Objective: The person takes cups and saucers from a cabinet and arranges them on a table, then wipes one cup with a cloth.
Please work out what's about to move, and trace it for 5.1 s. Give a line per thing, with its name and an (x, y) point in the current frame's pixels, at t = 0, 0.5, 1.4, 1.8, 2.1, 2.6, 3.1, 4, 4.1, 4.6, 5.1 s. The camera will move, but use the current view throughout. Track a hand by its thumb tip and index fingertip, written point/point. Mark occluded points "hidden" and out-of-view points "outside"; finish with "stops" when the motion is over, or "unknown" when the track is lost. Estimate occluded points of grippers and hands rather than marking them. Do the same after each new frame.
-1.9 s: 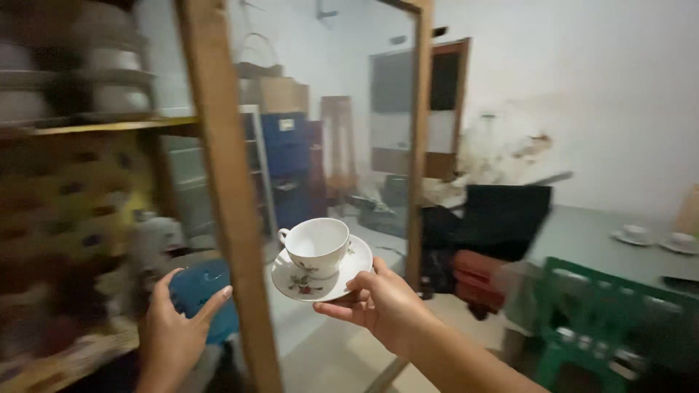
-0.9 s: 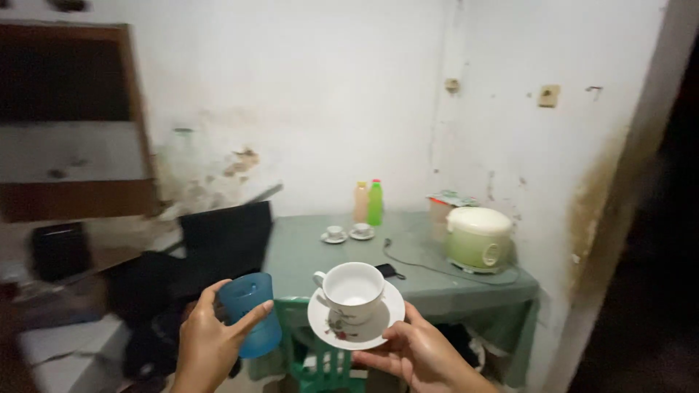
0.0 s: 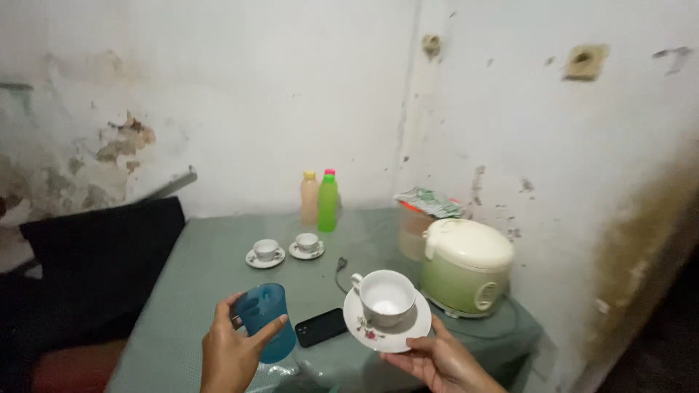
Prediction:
blue plastic cup: (266, 321) (265, 292) (264, 277) (275, 266) (274, 268) (277, 271) (277, 271) hidden hidden hidden hidden
white rose-patterned teacup and saucer: (387, 307) (351, 280) (309, 284) (308, 277) (309, 278) (312, 269) (312, 269) hidden hidden hidden hidden
left hand: (284, 319)/(237, 302) (278, 291)/(245, 274) (278, 278)/(253, 270) (287, 269)/(266, 259) (286, 271)/(265, 261) (273, 278)/(245, 267) (206, 305)/(163, 298) unknown
right hand: (408, 337)/(412, 311) (361, 295)/(370, 283) (314, 294)/(320, 288) (312, 284)/(322, 276) (313, 287)/(331, 281) (312, 279)/(324, 280) (265, 275)/(265, 275) unknown

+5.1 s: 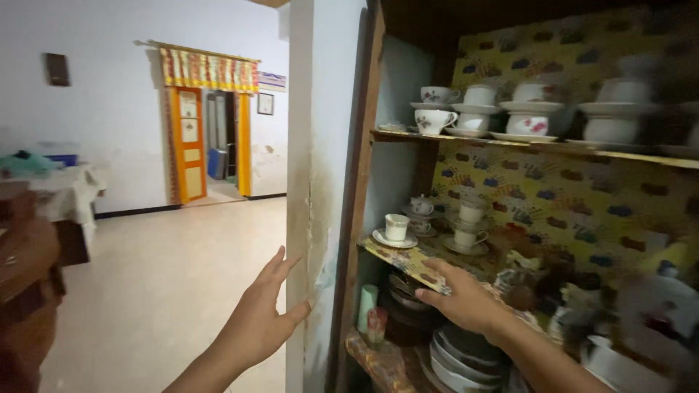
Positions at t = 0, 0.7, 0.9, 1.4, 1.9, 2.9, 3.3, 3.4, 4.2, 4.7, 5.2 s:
cream teacup and saucer: (395, 231) (395, 231) (395, 231) (397, 228) (399, 220) (414, 218) (412, 222) (411, 222) (409, 219) (410, 232) (480, 298)
cream teacup and saucer: (472, 212) (472, 212) (472, 212) (472, 212) (472, 212) (472, 211) (478, 217) (479, 218) (481, 210) (469, 226) (524, 312)
left hand: (310, 306)/(297, 254) (362, 249)/(359, 226) (365, 243)/(363, 224) (375, 243)/(373, 229) (386, 230)/(386, 241) (396, 223)/(406, 229) (392, 225)/(404, 232) (392, 225)/(403, 232) (391, 223)/(401, 230) (395, 235)/(406, 243) (471, 295)/(493, 312)
right hand: (419, 290)/(426, 263) (408, 246)/(423, 245) (411, 246)/(411, 253) (406, 249)/(405, 249) (411, 239)/(423, 239) (473, 224)/(474, 227) (474, 227)/(475, 226) (476, 228)/(475, 226) (482, 225)/(484, 227) (471, 249)/(494, 257) (517, 363)/(570, 377)

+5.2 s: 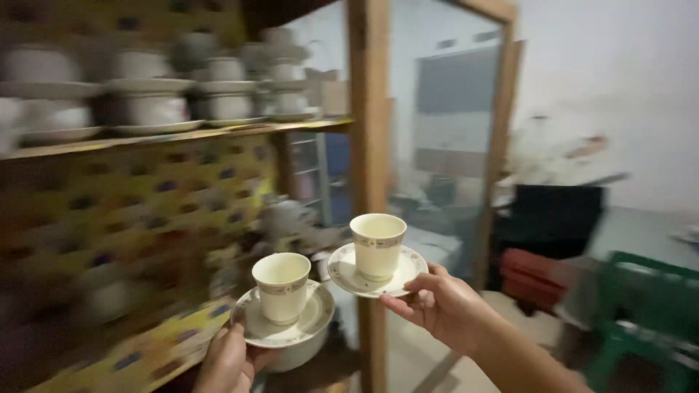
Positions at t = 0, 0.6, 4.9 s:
cream teacup and saucer: (283, 299) (530, 252) outside
cream teacup and saucer: (378, 255) (647, 245) outside
left hand: (239, 316)/(260, 309) (486, 256)/(493, 262) outside
right hand: (408, 283)/(403, 265) outside/(697, 256) outside

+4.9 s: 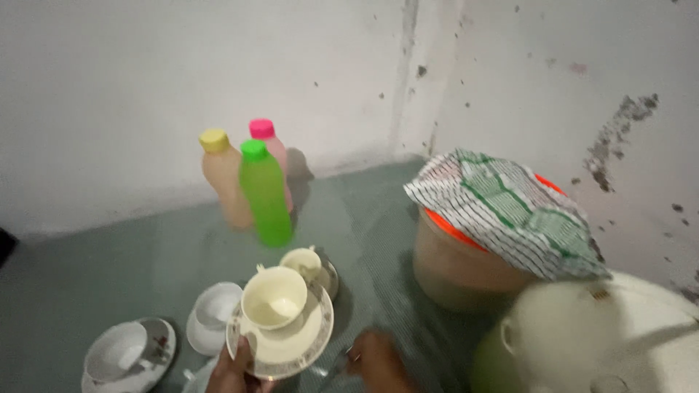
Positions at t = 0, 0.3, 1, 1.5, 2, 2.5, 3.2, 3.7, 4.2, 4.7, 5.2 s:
cream teacup and saucer: (278, 314) (302, 323) (308, 337) (305, 342) (319, 355) (327, 361) (327, 361) hidden hidden hidden hidden
power cord with plug: (349, 355) (361, 350) hidden hidden hidden (368, 369) hidden hidden hidden hidden hidden
left hand: (244, 337)/(251, 329) (263, 338)/(273, 328) (274, 355)/(281, 344) (285, 365)/(287, 361) (304, 378)/(305, 378) (294, 390)/outside unknown
right hand: (346, 368)/(354, 360) (357, 326)/(354, 325) (345, 331)/(336, 326) (343, 337)/(337, 329) (355, 349)/(349, 341) (364, 344)/(362, 324) unknown

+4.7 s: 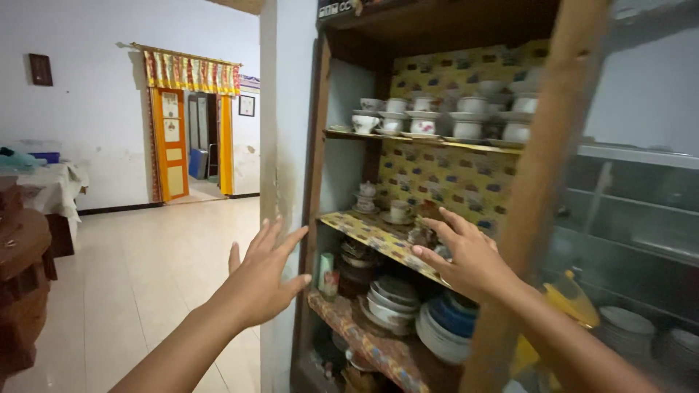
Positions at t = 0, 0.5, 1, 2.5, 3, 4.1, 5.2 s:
cream teacup and saucer: (399, 213) (399, 213) (399, 213) (399, 213) (399, 213) (399, 213) (427, 230)
left hand: (306, 279)/(302, 227) (279, 232)/(284, 203) (319, 225)/(326, 208) (350, 212)/(355, 201) (350, 210)/(355, 199) (368, 212)/(368, 213) (359, 199)/(365, 201)
right hand: (417, 252)/(428, 221) (362, 229)/(377, 215) (373, 232)/(391, 225) (378, 198)/(374, 202) (378, 198)/(379, 199) (373, 202)/(374, 204) (423, 240)/(422, 238)

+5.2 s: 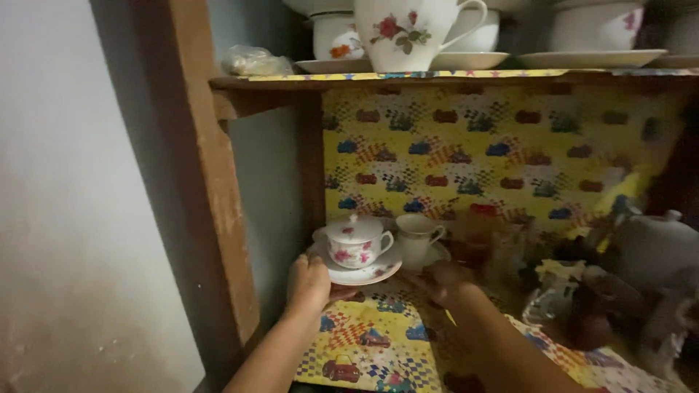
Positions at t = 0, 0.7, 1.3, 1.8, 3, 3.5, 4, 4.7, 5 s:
cream teacup and saucer: (416, 243) (457, 277) outside hidden hidden hidden hidden hidden hidden
lidded pink-flowered cup and saucer: (356, 249) (369, 254) (529, 342) hidden hidden hidden hidden hidden hidden
left hand: (316, 256)/(323, 252) (318, 260)/(328, 262) (454, 349)/(473, 344) outside unknown
right hand: (423, 265)/(414, 260) (484, 311)/(470, 297) outside unknown

